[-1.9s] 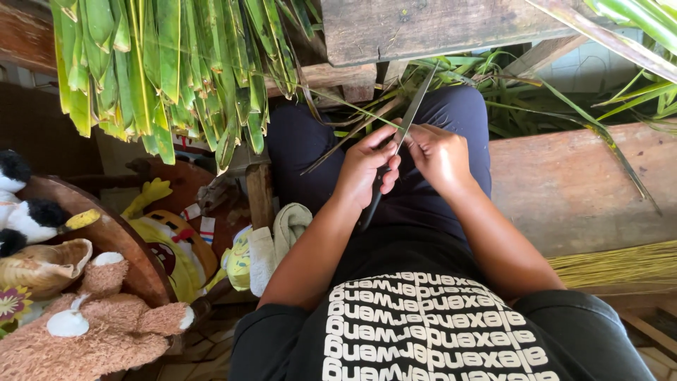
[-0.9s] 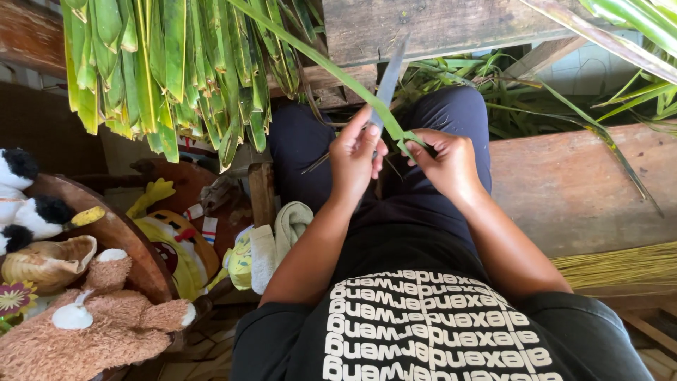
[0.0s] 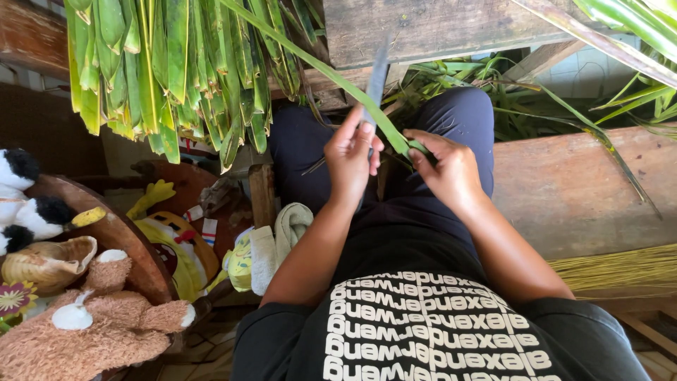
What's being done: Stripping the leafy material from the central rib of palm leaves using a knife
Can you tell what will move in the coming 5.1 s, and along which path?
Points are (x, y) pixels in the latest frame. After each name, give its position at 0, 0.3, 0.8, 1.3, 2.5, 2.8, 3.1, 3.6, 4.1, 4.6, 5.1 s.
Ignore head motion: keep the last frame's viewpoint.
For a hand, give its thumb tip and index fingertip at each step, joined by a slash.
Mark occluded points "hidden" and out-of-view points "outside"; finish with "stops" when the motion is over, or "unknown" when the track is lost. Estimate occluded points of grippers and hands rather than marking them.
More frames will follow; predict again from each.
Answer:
knife with black handle: (369, 116) (385, 129) (366, 112) (384, 121) (375, 112) (386, 117) (369, 113) (356, 108) (393, 126) (371, 121) (382, 123)
palm leaf with thin central rib: (344, 84) (370, 82) (355, 93) (373, 93) (354, 91) (359, 94) (346, 94) (331, 90) (352, 84) (336, 89) (363, 86)
left hand: (366, 126)/(359, 104) (384, 135)/(378, 110) (365, 121)/(357, 98) (384, 130)/(378, 105) (376, 123)/(366, 100) (386, 127)/(375, 102) (369, 121)/(358, 97) (354, 110)/(344, 88) (393, 129)/(382, 93) (370, 125)/(368, 101) (380, 132)/(378, 106)
right hand: (416, 153)/(407, 139) (395, 164)/(388, 141) (406, 157)/(398, 140) (389, 133)/(379, 118) (410, 144)/(401, 135) (399, 135)/(390, 125) (405, 138)/(394, 130) (402, 135)/(394, 130) (396, 120)/(391, 117) (403, 136)/(395, 134) (401, 138)/(402, 145)

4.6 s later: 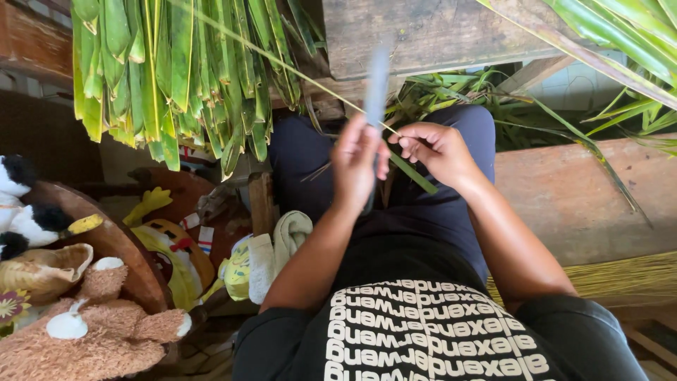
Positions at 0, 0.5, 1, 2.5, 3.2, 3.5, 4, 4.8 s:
knife with black handle: (372, 127) (383, 129) (395, 137) (389, 138) (349, 116) (396, 142) (398, 145) (376, 135)
palm leaf with thin central rib: (338, 96) (364, 93) (375, 93) (371, 94) (360, 108) (372, 96) (372, 104) (359, 101)
left hand: (372, 131)/(370, 108) (382, 138)/(380, 113) (391, 146)/(388, 112) (386, 145)/(382, 117) (348, 126)/(334, 97) (393, 149)/(387, 116) (396, 150)/(393, 123) (374, 137)/(369, 112)
right hand: (403, 142)/(395, 140) (402, 144)/(402, 151) (388, 155)/(389, 153) (405, 138)/(400, 142) (405, 147)/(398, 145) (404, 137)/(406, 133) (409, 142)/(414, 143) (411, 141)/(411, 141)

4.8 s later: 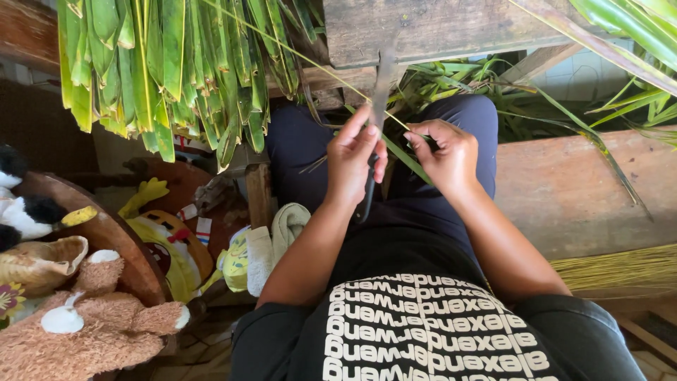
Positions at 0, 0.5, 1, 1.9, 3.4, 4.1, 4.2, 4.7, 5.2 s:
knife with black handle: (376, 127) (378, 127) (364, 121) (374, 121) (361, 122) (380, 128) (387, 131) (387, 133) (369, 124)
palm leaf with thin central rib: (358, 92) (355, 94) (347, 98) (355, 101) (349, 99) (359, 101) (367, 103) (368, 102) (357, 104)
left hand: (374, 129)/(368, 103) (376, 133)/(369, 106) (360, 128)/(353, 104) (373, 133)/(368, 104) (360, 133)/(351, 102) (377, 139)/(370, 110) (384, 142)/(377, 113) (384, 142)/(378, 112) (367, 132)/(360, 104)
right hand: (411, 134)/(411, 134) (404, 138)/(400, 128) (404, 140)/(399, 138) (402, 149)/(400, 140) (408, 152)/(400, 148) (395, 137)/(392, 129) (393, 133)/(392, 126) (401, 133)/(399, 130) (406, 134)/(402, 133)

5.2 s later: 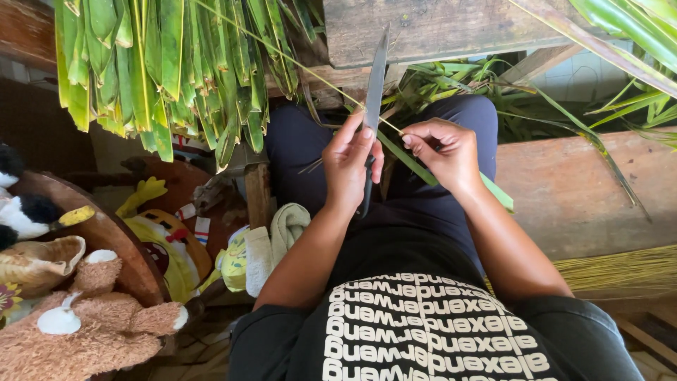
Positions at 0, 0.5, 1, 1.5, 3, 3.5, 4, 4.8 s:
knife with black handle: (370, 124) (352, 114) (385, 130) (386, 138) (386, 126) (369, 115) (364, 115) (383, 132)
palm leaf with thin central rib: (358, 104) (367, 107) (365, 98) (375, 107) (369, 99) (382, 113) (381, 112) (395, 116)
left hand: (368, 133)/(361, 104) (350, 121)/(341, 95) (382, 139)/(378, 109) (385, 150)/(383, 116) (387, 135)/(379, 104) (370, 125)/(360, 96) (365, 121)/(352, 91) (385, 133)/(373, 100)
right hand: (407, 134)/(403, 134) (408, 133)/(404, 131) (396, 125)/(394, 127) (398, 127)/(397, 137) (393, 127)/(389, 123) (401, 130)/(394, 127) stops

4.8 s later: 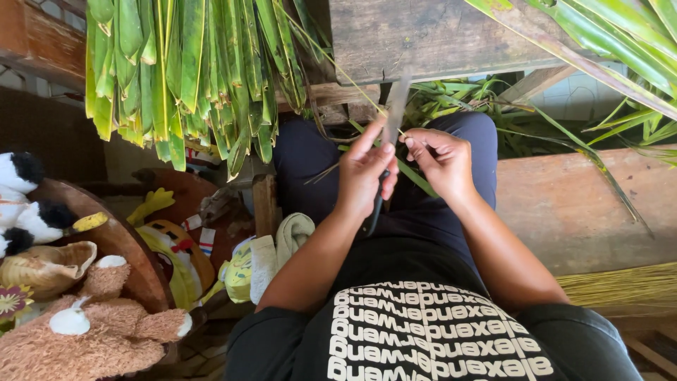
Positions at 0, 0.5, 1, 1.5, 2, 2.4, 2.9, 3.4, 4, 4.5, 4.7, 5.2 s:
knife with black handle: (388, 146) (371, 131) (395, 144) (403, 148) (406, 151) (382, 134) (369, 126) (398, 141) (386, 134) (378, 132) (381, 133) (389, 135)
palm leaf with thin central rib: (400, 131) (392, 131) (406, 132) (415, 135) (418, 138) (404, 134) (404, 136) (411, 130) (412, 131) (413, 135) (415, 135) (408, 132)
left hand: (390, 147)/(379, 115) (372, 135)/(363, 109) (396, 148)/(387, 118) (405, 153)/(396, 123) (410, 156)/(400, 125) (383, 139)/(372, 112) (370, 129)/(360, 106) (400, 147)/(392, 120) (389, 136)/(379, 112) (379, 134)/(369, 109) (385, 137)/(372, 110) (390, 143)/(379, 115)
right hand: (406, 140)/(401, 140) (412, 148)/(407, 146) (406, 136)/(402, 134) (412, 135)/(408, 135) (416, 135)/(410, 136) (412, 140)/(407, 139) (413, 143)/(409, 143) (409, 130)/(407, 130) (421, 136)/(416, 133) (426, 143)/(422, 139) (424, 143)/(421, 140) (411, 134)/(408, 132)

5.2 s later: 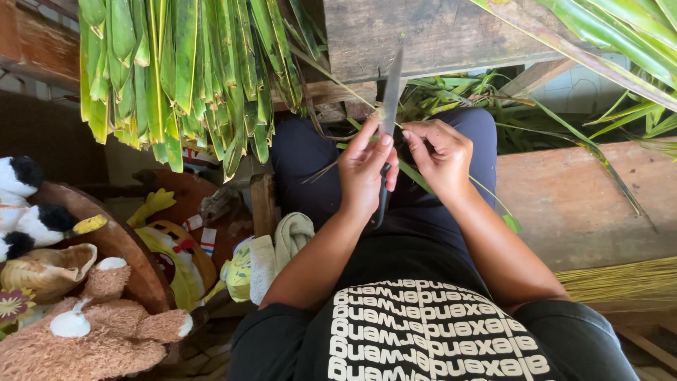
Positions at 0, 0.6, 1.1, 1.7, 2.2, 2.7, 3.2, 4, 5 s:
knife with black handle: (386, 133) (401, 145) (392, 139) (395, 143) (388, 139) (379, 132) (378, 131) (371, 133) (397, 120)
palm leaf with thin central rib: (404, 129) (416, 132) (407, 134) (410, 128) (407, 130) (410, 135) (410, 135) (448, 138) (427, 102)
left hand: (387, 141)/(375, 113) (403, 152)/(395, 122) (393, 147)/(383, 117) (397, 150)/(389, 120) (391, 146)/(379, 117) (381, 140)/(369, 111) (379, 140)/(368, 111) (375, 135)/(362, 108) (382, 101)/(380, 108)
right hand: (407, 131)/(404, 130) (410, 132)/(408, 132) (408, 133)/(407, 133) (401, 129)/(402, 128) (405, 132)/(404, 131) (407, 134)/(406, 131) (402, 132)/(401, 131) (421, 118)/(422, 115) (404, 93)/(413, 122)

